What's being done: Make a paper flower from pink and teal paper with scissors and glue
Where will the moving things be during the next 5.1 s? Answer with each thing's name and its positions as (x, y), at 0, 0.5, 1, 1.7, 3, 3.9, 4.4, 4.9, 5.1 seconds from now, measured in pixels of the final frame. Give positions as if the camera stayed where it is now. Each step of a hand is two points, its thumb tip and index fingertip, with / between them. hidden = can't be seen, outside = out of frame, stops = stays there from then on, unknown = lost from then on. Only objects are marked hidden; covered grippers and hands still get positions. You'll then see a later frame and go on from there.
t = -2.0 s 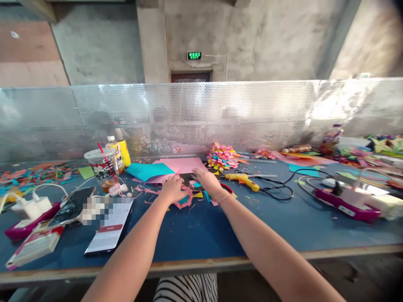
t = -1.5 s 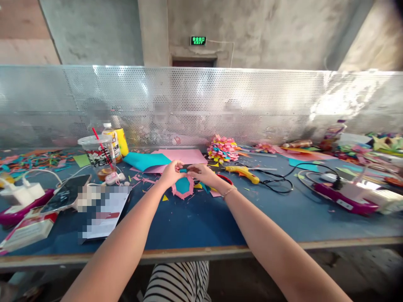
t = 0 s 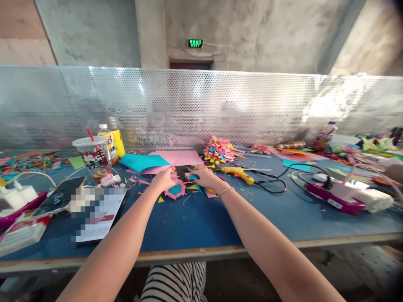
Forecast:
yellow hot glue gun: (239, 174) (239, 174) (239, 174) (239, 174) hidden (197, 154) (198, 154) (221, 168) (226, 172)
left hand: (178, 182)/(175, 174) (178, 175)/(178, 175) (178, 177)/(181, 177) (179, 177)/(182, 173) (178, 164)/(175, 167) (178, 165)/(177, 170) (177, 163)/(175, 169) (176, 162)/(173, 164) (178, 162)/(174, 164)

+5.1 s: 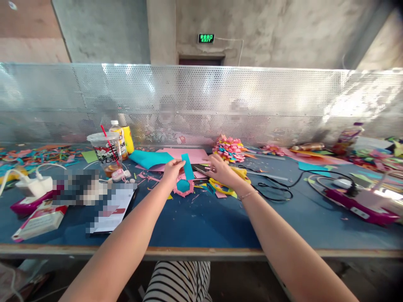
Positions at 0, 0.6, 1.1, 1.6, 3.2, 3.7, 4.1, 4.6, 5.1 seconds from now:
small teal paper strip: (187, 166) (195, 164) (195, 165) (195, 165) (194, 163) stops
yellow hot glue gun: (240, 173) (240, 173) (240, 173) (240, 173) hidden (216, 152) (215, 151) (217, 152) (231, 170)
left hand: (188, 160)/(184, 162) (193, 166)/(192, 164) (193, 167)/(194, 164) (195, 165)/(193, 165) (194, 166)/(190, 169) (193, 166)/(189, 169) stops
right hand: (208, 172)/(204, 161) (195, 167)/(199, 169) (195, 168)/(200, 166) (197, 164)/(201, 164) unknown

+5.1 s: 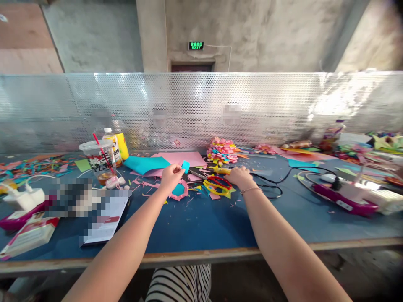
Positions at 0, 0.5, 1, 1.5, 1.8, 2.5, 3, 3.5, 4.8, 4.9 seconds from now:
pink and teal paper flower: (179, 190) (179, 190) (179, 190) (179, 190) (179, 190) (179, 190) (178, 190) (182, 175) (186, 177) (186, 177)
small teal paper strip: (186, 167) (191, 175) (191, 171) (182, 164) (184, 164) (191, 165) (202, 162) (205, 160) (185, 162) (185, 162)
yellow hot glue gun: (223, 171) (233, 175) stops
left hand: (184, 170)/(182, 173) (189, 177)/(190, 179) (187, 174)/(187, 176) (181, 168)/(178, 169) (184, 168)/(181, 170) (190, 171)/(184, 170) (173, 186)/(174, 181) (178, 174)/(178, 163) (186, 170)/(183, 165) (187, 170)/(183, 165)
right hand: (223, 175)/(229, 168) (195, 170)/(193, 168) (218, 168)/(214, 168) (215, 160)/(215, 167) (198, 166)/(197, 167) (192, 168)/(195, 168) (202, 164)/(206, 164) (206, 162)/(210, 160) (194, 171)/(193, 168) (194, 171)/(193, 167)

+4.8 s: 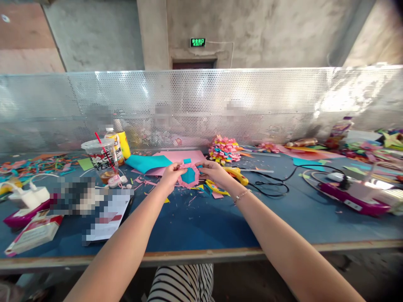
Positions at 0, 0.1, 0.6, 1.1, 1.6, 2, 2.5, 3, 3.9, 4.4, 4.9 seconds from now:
pink and teal paper flower: (188, 175) (188, 175) (190, 174) (189, 168) (190, 162) stops
small teal paper strip: (187, 161) (187, 161) (187, 159) (184, 166) (186, 172) (187, 173) (186, 171) (187, 170) (190, 173) stops
left hand: (189, 169)/(185, 164) (189, 169)/(185, 164) (189, 167)/(185, 163) (187, 169)/(187, 167) (181, 166)/(187, 170) stops
right hand: (197, 170)/(195, 166) (197, 170)/(195, 166) (197, 169)/(194, 162) (203, 170)/(197, 169) (201, 172)/(195, 173) (201, 173)/(193, 171) (203, 175)/(194, 171) (205, 168)/(201, 158) (202, 172)/(194, 167) stops

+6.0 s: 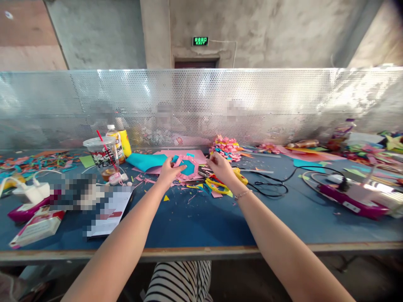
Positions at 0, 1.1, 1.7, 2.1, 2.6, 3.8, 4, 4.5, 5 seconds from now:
pink and teal paper flower: (186, 168) (184, 182) (184, 182) (184, 182) (184, 182) (188, 180) (187, 181) (185, 182) (180, 184)
large pink paper sheet: (183, 154) (183, 154) (183, 154) (183, 154) (183, 154) (183, 154) (183, 154) (183, 154) (174, 154)
left hand: (186, 165)/(179, 159) (189, 165)/(189, 168) (185, 163)/(185, 168) (184, 163)/(185, 169) (184, 163)/(184, 168) (191, 180)/(190, 176) (192, 188)/(193, 178) (187, 189)/(192, 175) (173, 162)/(176, 167)
right hand: (207, 160)/(211, 163) (200, 168)/(193, 165) (202, 167)/(189, 165) (203, 167)/(189, 166) (203, 167)/(189, 165) (205, 183)/(199, 182) (206, 183)/(200, 180) (205, 172)/(200, 168) (203, 166)/(201, 166)

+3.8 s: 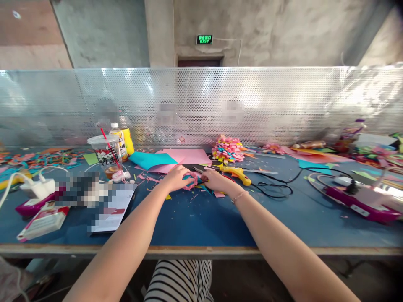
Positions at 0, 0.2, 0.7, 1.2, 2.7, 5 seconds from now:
pink and teal paper flower: (190, 180) (190, 180) (188, 181) (182, 184) stops
large pink paper sheet: (187, 157) (187, 157) (187, 157) (179, 153) (183, 155) (184, 153)
left hand: (193, 179)/(192, 175) (194, 187)/(195, 177) (190, 189)/(195, 174) (176, 160)/(178, 166) (168, 168)/(172, 166) (176, 162)/(177, 162)
right hand: (207, 182)/(202, 181) (208, 182)/(202, 179) (207, 172)/(203, 167) (205, 165)/(203, 166) (199, 175)/(199, 176) (199, 159)/(199, 156)

